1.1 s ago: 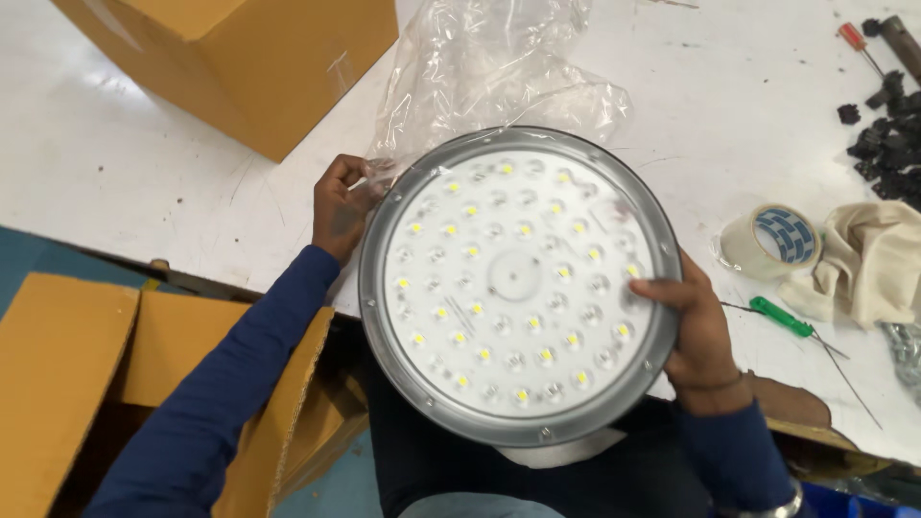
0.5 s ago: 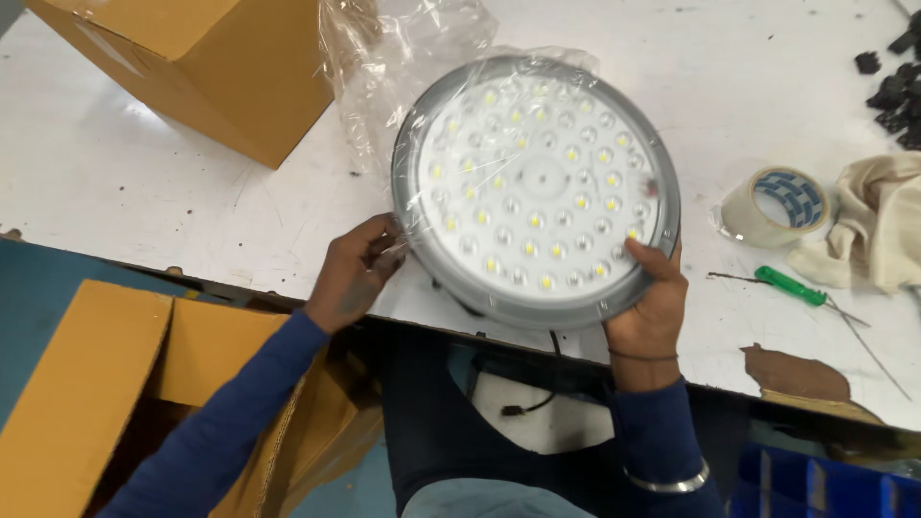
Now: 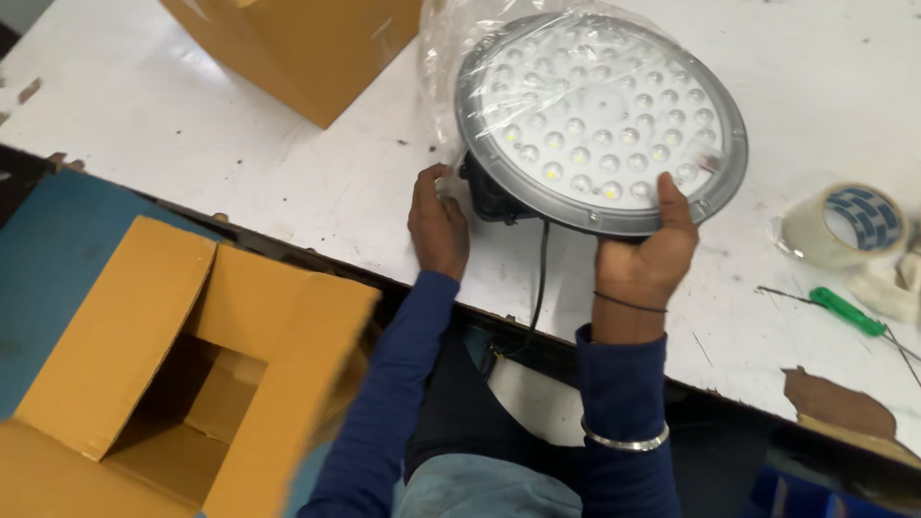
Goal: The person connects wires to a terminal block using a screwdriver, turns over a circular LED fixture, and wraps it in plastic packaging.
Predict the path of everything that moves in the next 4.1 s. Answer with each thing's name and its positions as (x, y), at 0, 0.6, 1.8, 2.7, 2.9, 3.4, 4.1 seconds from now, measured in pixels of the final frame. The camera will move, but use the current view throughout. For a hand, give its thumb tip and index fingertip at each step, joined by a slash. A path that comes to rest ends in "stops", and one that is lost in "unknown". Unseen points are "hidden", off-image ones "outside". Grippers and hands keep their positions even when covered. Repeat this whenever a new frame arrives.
round LED light fixture: (602, 122) (589, 124) (604, 86) (591, 68) (583, 79) (579, 93) (587, 72)
clear plastic bag: (475, 60) (453, 76) (457, 46) (491, 13) (518, 17) (690, 21) (697, 48)
left hand: (444, 195)/(443, 169) (435, 165)/(426, 189) (480, 194)/(482, 189) (548, 158)/(545, 153) (511, 181)/(509, 175) (542, 201)/(526, 104) (620, 174)/(589, 100)
right hand: (663, 178)/(685, 152) (675, 180)/(659, 156) (651, 144)/(656, 127) (611, 147)/(684, 77) (555, 172)/(602, 123) (667, 201)/(704, 123) (621, 201)/(631, 183)

